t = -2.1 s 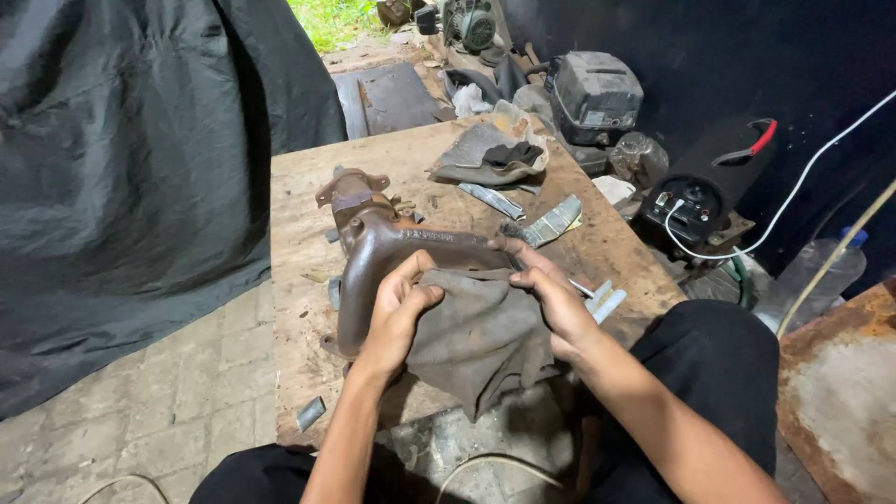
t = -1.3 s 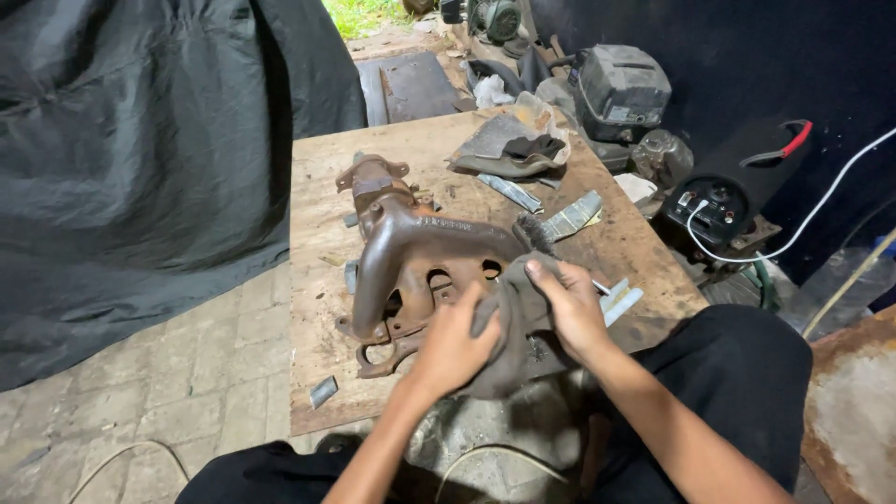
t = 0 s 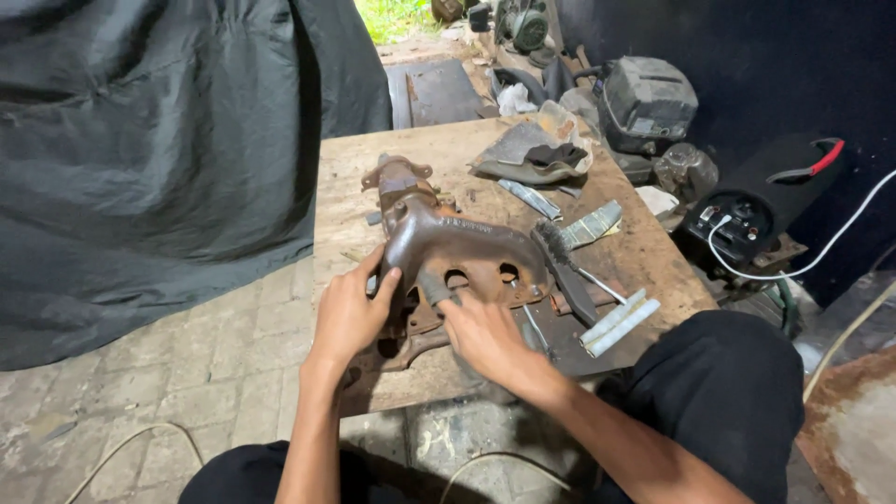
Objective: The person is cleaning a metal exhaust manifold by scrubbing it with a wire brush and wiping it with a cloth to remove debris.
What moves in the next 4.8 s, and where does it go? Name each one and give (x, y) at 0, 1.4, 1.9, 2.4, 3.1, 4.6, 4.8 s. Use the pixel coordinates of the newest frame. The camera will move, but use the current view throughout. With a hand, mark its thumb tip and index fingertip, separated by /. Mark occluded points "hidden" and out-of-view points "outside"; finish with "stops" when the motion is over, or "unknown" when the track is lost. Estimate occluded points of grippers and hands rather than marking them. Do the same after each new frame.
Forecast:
grey-brown wiping cloth: (448, 305) (440, 304) (440, 325) (453, 342) (485, 265) (592, 220) (574, 243)
left hand: (395, 274)/(383, 252) (390, 280)/(382, 246) (389, 280)/(381, 244) (389, 281)/(381, 246) (393, 250)/(365, 216) (433, 247)/(383, 197) (419, 242)/(384, 197)
right hand: (449, 316)/(446, 317) (437, 324)/(439, 322) (431, 323)/(436, 329) (437, 312)/(440, 313) (486, 229)/(495, 248) (605, 232)/(626, 236) (577, 271)/(589, 261)

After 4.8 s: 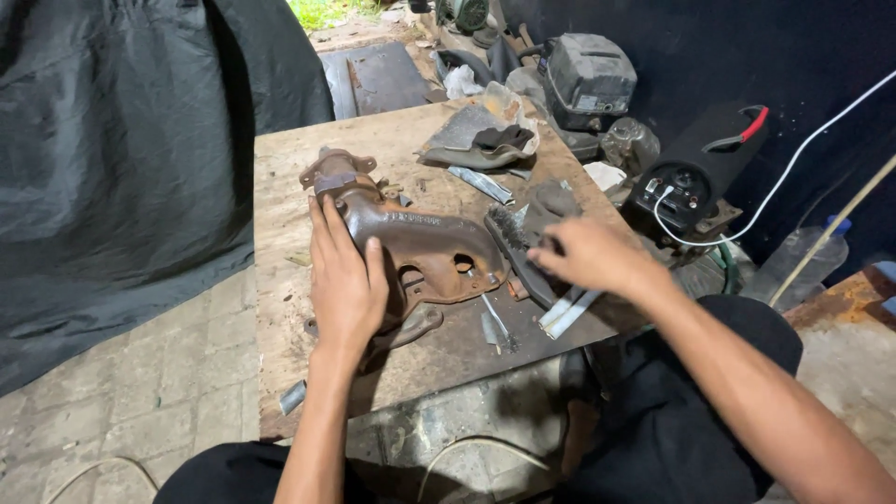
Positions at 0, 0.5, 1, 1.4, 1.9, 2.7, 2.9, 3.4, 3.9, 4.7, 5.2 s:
black-handled wire brush: (521, 258) (519, 245) (532, 217) (506, 268) (456, 279) (436, 281) (446, 287) (448, 286) (462, 283) (458, 275) (442, 278)
rusty metal exhaust manifold: (400, 244) (393, 245) (388, 248) (389, 249) (383, 253) (392, 253) (394, 253) (393, 251) stops
left hand: (372, 243)/(329, 197) (328, 239)/(309, 194) (328, 236)/(311, 200) (333, 232)/(313, 199) (359, 235)/(311, 200) (385, 241)/(313, 196) (387, 244)/(316, 196) (389, 241)/(320, 193) (382, 237)/(315, 191) (364, 221)/(319, 192) (365, 217)/(318, 189)
right hand: (537, 261)/(549, 249) (527, 272)/(537, 230) (563, 235)/(579, 230) (542, 277)/(553, 270) (492, 291)/(496, 280) (467, 294)/(480, 296) (474, 302)/(489, 302) (478, 298)/(484, 304) (488, 295)/(496, 287) (479, 281)/(490, 271) (469, 283)/(480, 275)

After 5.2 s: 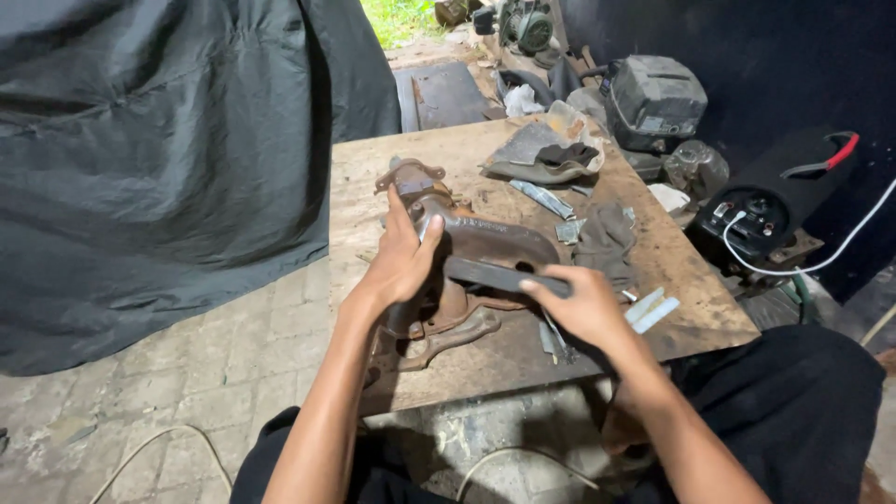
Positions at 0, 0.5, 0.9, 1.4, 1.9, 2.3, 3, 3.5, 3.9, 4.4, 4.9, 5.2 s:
black-handled wire brush: (505, 277) (503, 271) (529, 264) (515, 269) (501, 275) (523, 278) (508, 279) (510, 276) (496, 271) (498, 272) (504, 268) (558, 273)
right hand: (529, 285)/(539, 278) (529, 278)/(537, 276) (553, 271)/(562, 271) (536, 277)/(543, 272) (517, 288)/(528, 283) (542, 291)/(553, 294) (523, 293)/(539, 293) (526, 292)/(543, 290) (513, 283)/(532, 279) (515, 281)/(538, 284) (524, 274)/(541, 276) (585, 282)/(602, 282)

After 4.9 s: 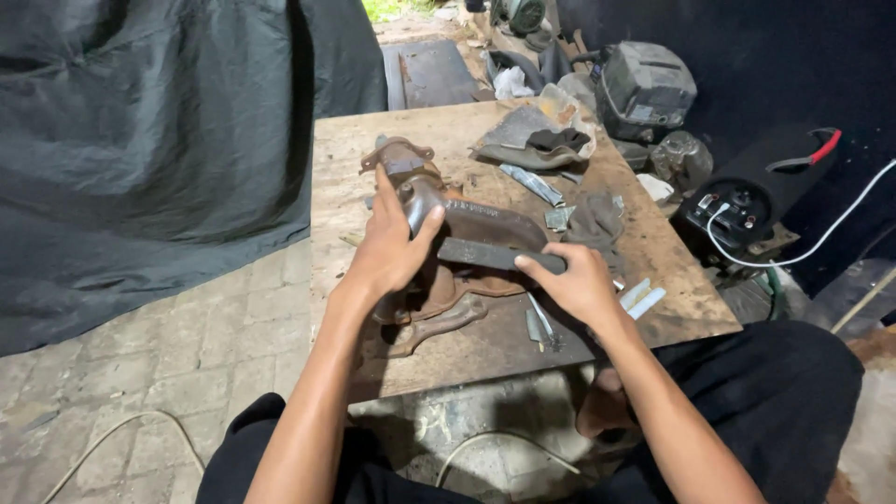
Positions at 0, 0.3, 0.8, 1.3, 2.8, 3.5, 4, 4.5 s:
black-handled wire brush: (500, 256) (553, 262) (545, 255) (541, 256) (513, 263) (537, 266) (552, 271) (556, 271)
right hand: (520, 263)/(536, 265) (580, 272)/(597, 272) (571, 261)/(592, 262) (564, 262)/(582, 262) (533, 275)/(554, 274) (554, 281)/(579, 276) (570, 285)/(593, 284) (575, 287)/(598, 287)

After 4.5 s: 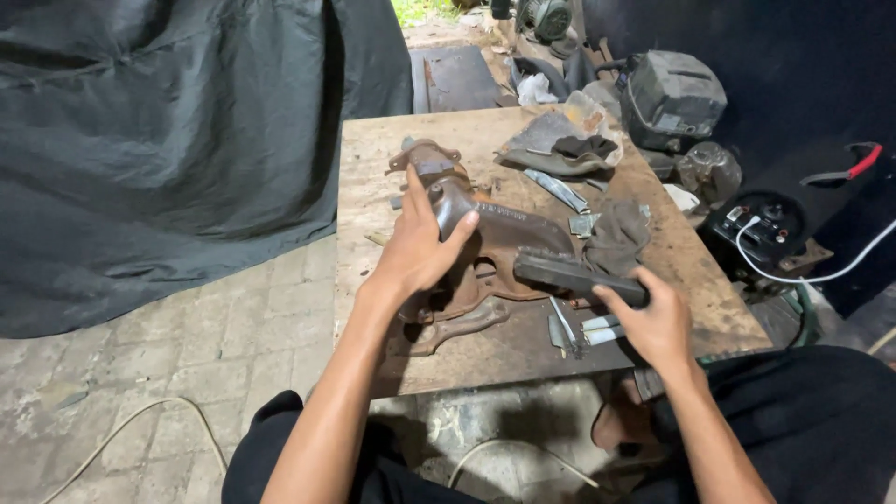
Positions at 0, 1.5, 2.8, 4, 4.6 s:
black-handled wire brush: (580, 277) (575, 275) (523, 273) (540, 272) (588, 278)
left hand: (470, 213)/(409, 171) (457, 206)/(405, 170) (448, 214)/(415, 163) (462, 230)/(409, 166) (461, 228)/(410, 165)
right hand: (598, 294)/(622, 294) (592, 290)/(621, 289) (540, 287)/(560, 284) (561, 283)/(578, 280) (606, 298)/(625, 294)

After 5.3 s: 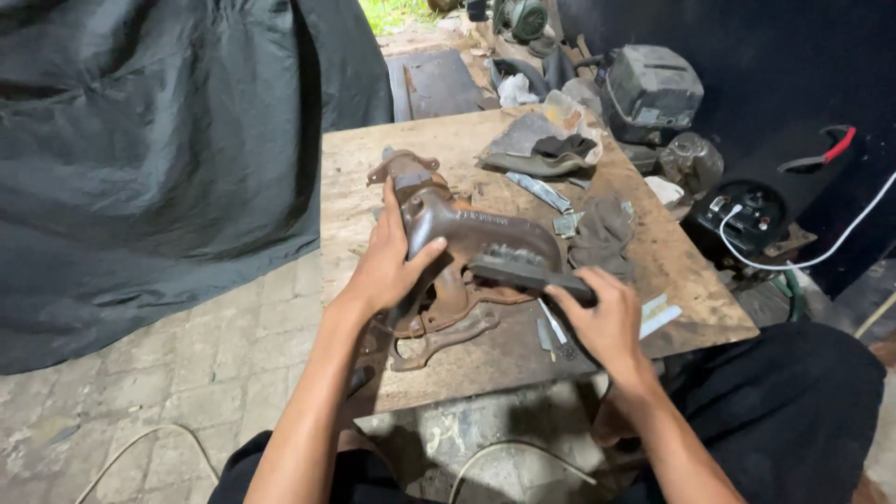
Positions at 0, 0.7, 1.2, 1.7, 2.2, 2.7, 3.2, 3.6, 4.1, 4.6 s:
black-handled wire brush: (529, 276) (570, 278) (563, 279) (562, 272) (565, 272) (569, 269) (561, 269) (553, 270) (790, 187) (736, 221)
right hand: (548, 291)/(569, 280) (590, 296)/(609, 286) (583, 298)/(603, 295) (584, 284)/(600, 287) (587, 280)/(604, 278) (591, 274)/(610, 274) (586, 277)/(599, 276) (578, 273)/(591, 266) (788, 214)/(736, 238) (758, 238)/(726, 248)

